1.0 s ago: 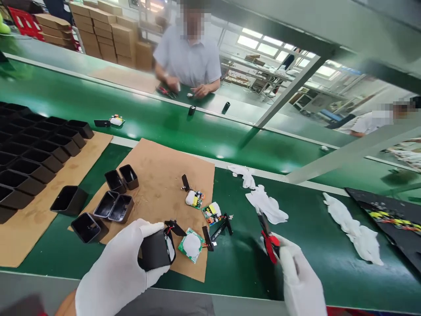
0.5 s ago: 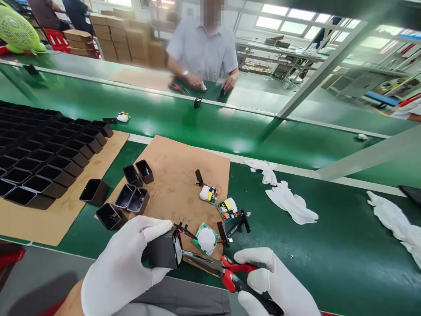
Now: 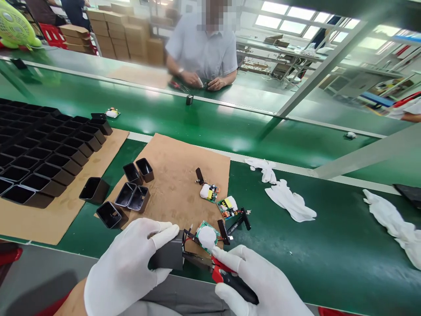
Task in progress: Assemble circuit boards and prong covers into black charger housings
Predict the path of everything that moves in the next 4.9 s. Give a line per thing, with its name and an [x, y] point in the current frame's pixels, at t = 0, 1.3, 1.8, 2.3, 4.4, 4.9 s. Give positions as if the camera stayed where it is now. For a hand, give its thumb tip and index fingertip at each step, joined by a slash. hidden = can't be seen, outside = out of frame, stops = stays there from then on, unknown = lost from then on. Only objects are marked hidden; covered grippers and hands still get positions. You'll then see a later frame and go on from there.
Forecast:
red and black pliers: [220, 270] hidden [209, 211] [211, 206] hidden hidden
black charger housing: [167, 252] [165, 248] [180, 249] [181, 240] hidden hidden
green circuit board with black prong cover: [185, 246] [184, 243] [172, 198] [171, 197] hidden [167, 192]
left hand: [154, 252]/[177, 228] [149, 244]/[165, 220] [158, 264]/[178, 221] [170, 254]/[182, 222] unknown

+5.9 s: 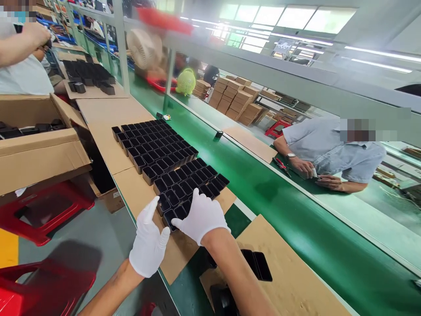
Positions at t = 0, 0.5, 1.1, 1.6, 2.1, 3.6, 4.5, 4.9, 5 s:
black charger housing: [222, 300] [222, 300] [236, 313] [237, 296] [240, 300] outside [233, 314] stops
bunch of black charger housings: [191, 205] [286, 259] [249, 277] [233, 262] stops
left hand: [166, 226]/[154, 201] [184, 271]/[170, 237] outside/[232, 257] [221, 292]/[237, 230] outside/[241, 304] outside/[240, 311] outside outside outside
right hand: [173, 219]/[197, 188] [284, 266]/[301, 217] outside/[255, 247] [242, 292]/[246, 236] [310, 304]/[297, 278] outside outside/[283, 313] outside outside

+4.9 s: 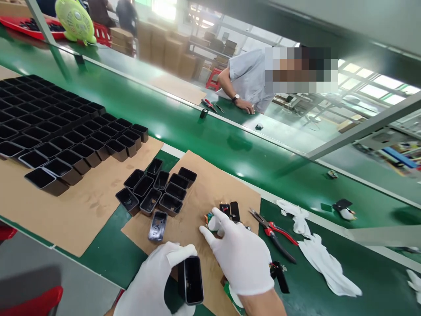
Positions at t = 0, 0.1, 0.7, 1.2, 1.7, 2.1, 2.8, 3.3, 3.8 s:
black charger housing: [191, 280] [191, 278] [193, 275] [192, 271] [192, 275] [213, 259] [217, 238] [225, 255] [236, 266]
green circuit board with black prong cover: [213, 221] [217, 232] [218, 229] [212, 232] [222, 233] [257, 250] [256, 263] [270, 265] [267, 281]
left hand: [173, 298]/[194, 251] [171, 294]/[189, 247] [175, 293]/[189, 246] [182, 290]/[194, 239] [175, 293]/[191, 246] [197, 272]/[209, 231] [217, 239]/[206, 238] [228, 270]/[223, 250] [236, 283]/[242, 238]
right hand: [210, 225]/[215, 211] [215, 234]/[222, 224] [225, 225]/[224, 220] [218, 234]/[215, 224] [214, 239]/[221, 224] [251, 258]/[248, 242] [264, 288]/[264, 233] [287, 270]/[260, 233] [280, 275]/[270, 248]

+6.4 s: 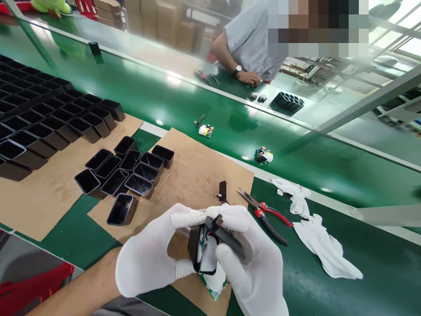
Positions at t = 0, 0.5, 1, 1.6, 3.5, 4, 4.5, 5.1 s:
black charger housing: [199, 247] [201, 246] [197, 236] [188, 292] [178, 284] [169, 304] outside outside
green circuit board with black prong cover: [208, 250] [205, 248] [199, 238] [213, 273] hidden hidden hidden hidden
right hand: [210, 239]/[208, 223] [214, 230]/[207, 224] [199, 249]/[208, 248] [197, 284]/[214, 262] unknown

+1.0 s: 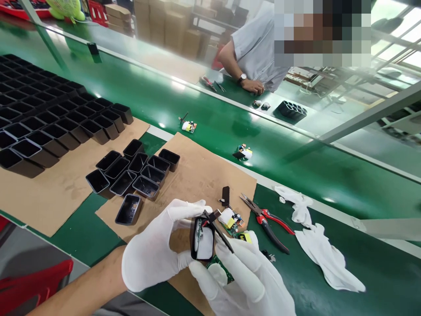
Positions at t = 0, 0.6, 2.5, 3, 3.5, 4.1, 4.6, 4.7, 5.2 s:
black charger housing: [202, 239] [195, 291] [184, 285] [176, 303] outside outside outside outside outside
green circuit board with black prong cover: [205, 241] [218, 275] hidden hidden hidden hidden outside outside outside
left hand: [202, 253]/[207, 209] [199, 289]/[200, 266] [187, 246]/[189, 221] unknown
right hand: [203, 252]/[213, 251] [201, 286]/[218, 265] unknown

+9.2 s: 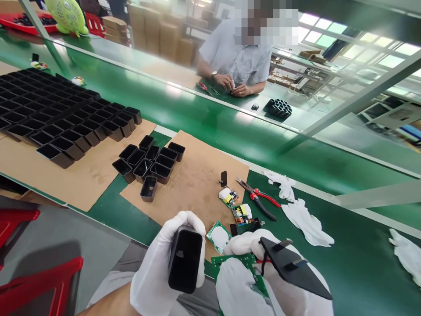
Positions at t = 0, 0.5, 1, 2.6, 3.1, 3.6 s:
black charger housing: [185, 259] [185, 236] [173, 227] [193, 265] stops
green circuit board with black prong cover: hidden [213, 236] [200, 235] [221, 285] [217, 287] [210, 273]
left hand: [197, 212]/[195, 233] [187, 205]/[189, 223] [173, 199]/[179, 215] [189, 218]/[196, 240] unknown

